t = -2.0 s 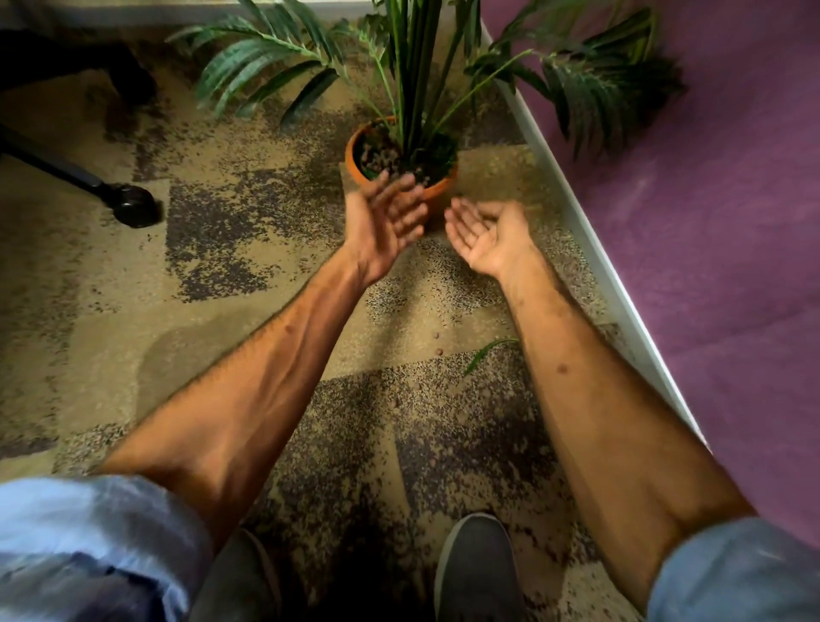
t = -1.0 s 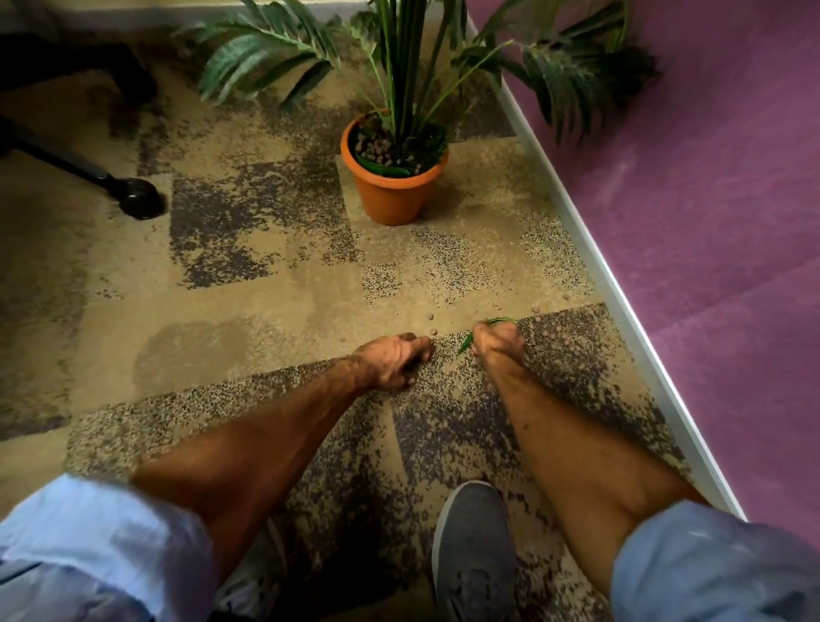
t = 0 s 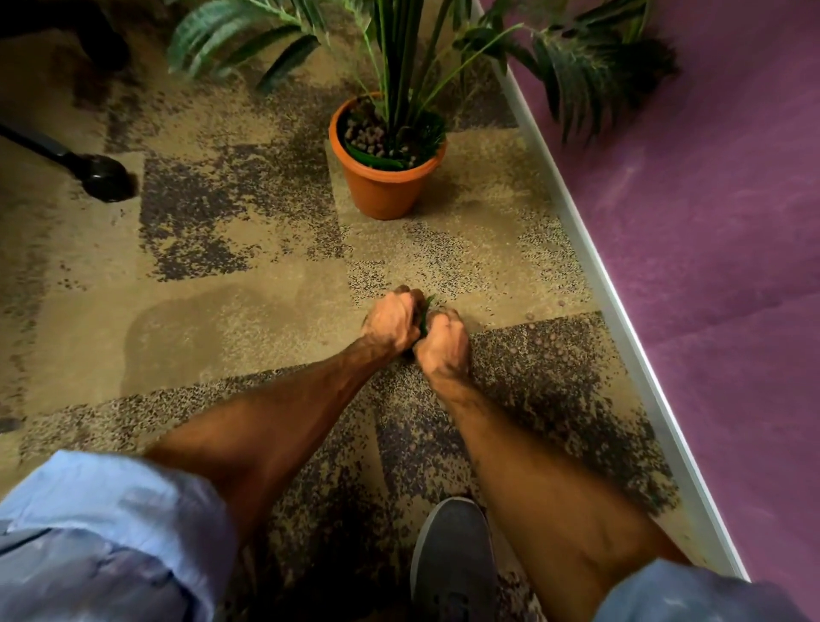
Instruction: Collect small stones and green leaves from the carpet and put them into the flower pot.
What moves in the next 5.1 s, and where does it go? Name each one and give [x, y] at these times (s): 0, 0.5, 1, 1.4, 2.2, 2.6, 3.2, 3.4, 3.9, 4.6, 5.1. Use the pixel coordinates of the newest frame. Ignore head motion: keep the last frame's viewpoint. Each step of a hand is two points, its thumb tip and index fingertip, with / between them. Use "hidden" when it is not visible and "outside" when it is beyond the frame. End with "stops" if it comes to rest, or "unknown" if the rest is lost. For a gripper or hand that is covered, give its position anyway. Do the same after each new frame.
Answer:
narrow green leaf: [425, 313] [437, 321] [412, 225] [372, 127] [366, 135] [381, 148] stops
left hand: [417, 314]/[418, 311] [408, 316]/[406, 311] [358, 212]/[357, 211] [331, 119]/[327, 116] [349, 134]/[348, 114] [347, 128]/[336, 100] [440, 301]/[441, 297] [437, 441]/[457, 403] [431, 462]/[452, 429] [493, 376]/[498, 371] [525, 353]/[526, 314]
right hand: [419, 336]/[428, 326] [442, 336]/[443, 335] [414, 241]/[417, 234] [389, 147]/[393, 138] [388, 138]/[386, 133] [401, 134]/[402, 131] [479, 299]/[469, 291] [476, 383]/[466, 379] [555, 398]/[558, 401] [547, 363]/[576, 357] [534, 356]/[552, 339]

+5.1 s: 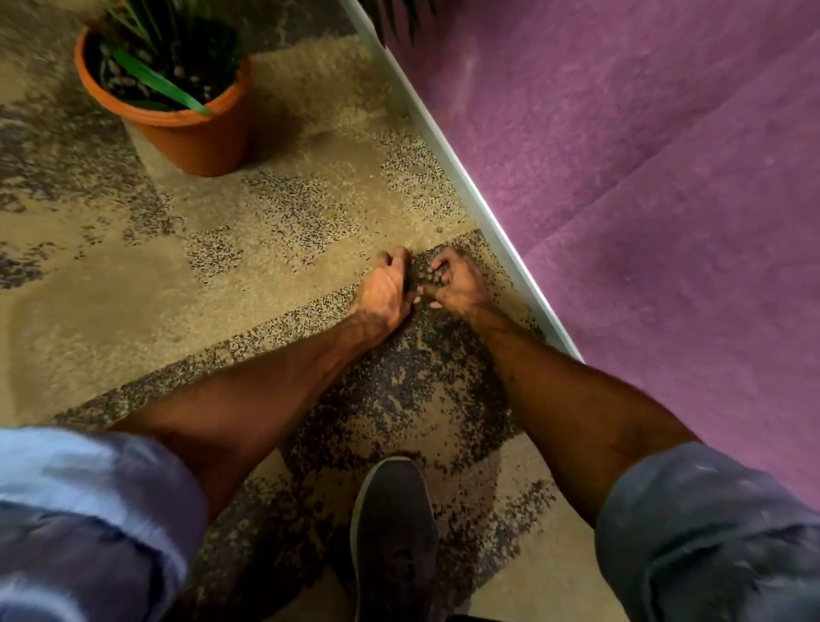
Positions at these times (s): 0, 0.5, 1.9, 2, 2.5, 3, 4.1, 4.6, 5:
left hand: [408, 291]/[400, 250] [408, 286]/[417, 245] [289, 194]/[292, 184] [240, 162]/[239, 149] [98, 69]/[95, 73] [81, 53]/[101, 76] [418, 302]/[415, 268] [409, 298]/[408, 291] unknown
right hand: [420, 292]/[433, 269] [420, 285]/[428, 269] [311, 199]/[310, 193] [266, 162]/[262, 155] [195, 68]/[190, 62] [207, 60]/[193, 64] [448, 252]/[453, 233] [424, 239]/[422, 232] [396, 267]/[395, 260]

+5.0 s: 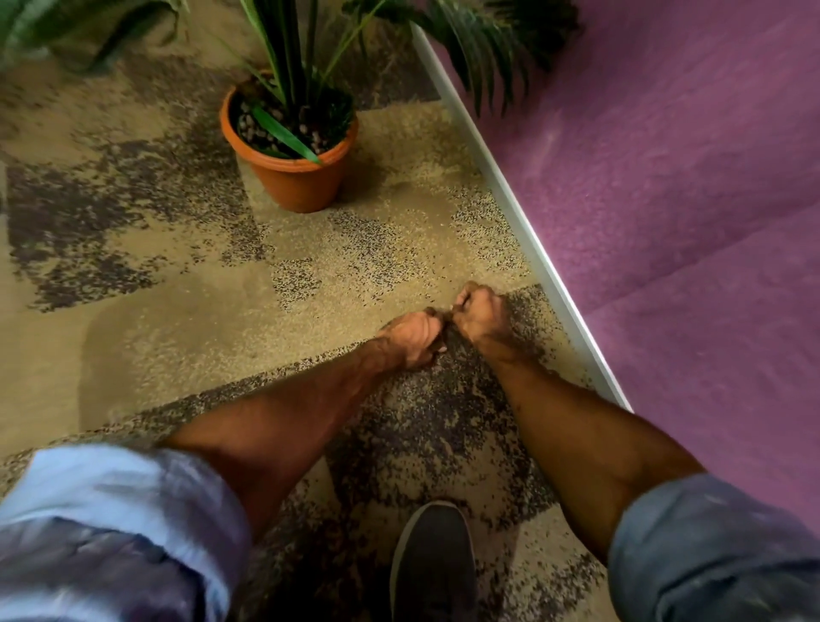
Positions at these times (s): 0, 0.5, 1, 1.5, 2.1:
right hand: [458, 312]/[458, 306] [378, 298]/[375, 291] [288, 183]/[285, 177] [321, 115]/[325, 122] [340, 119]/[331, 125]

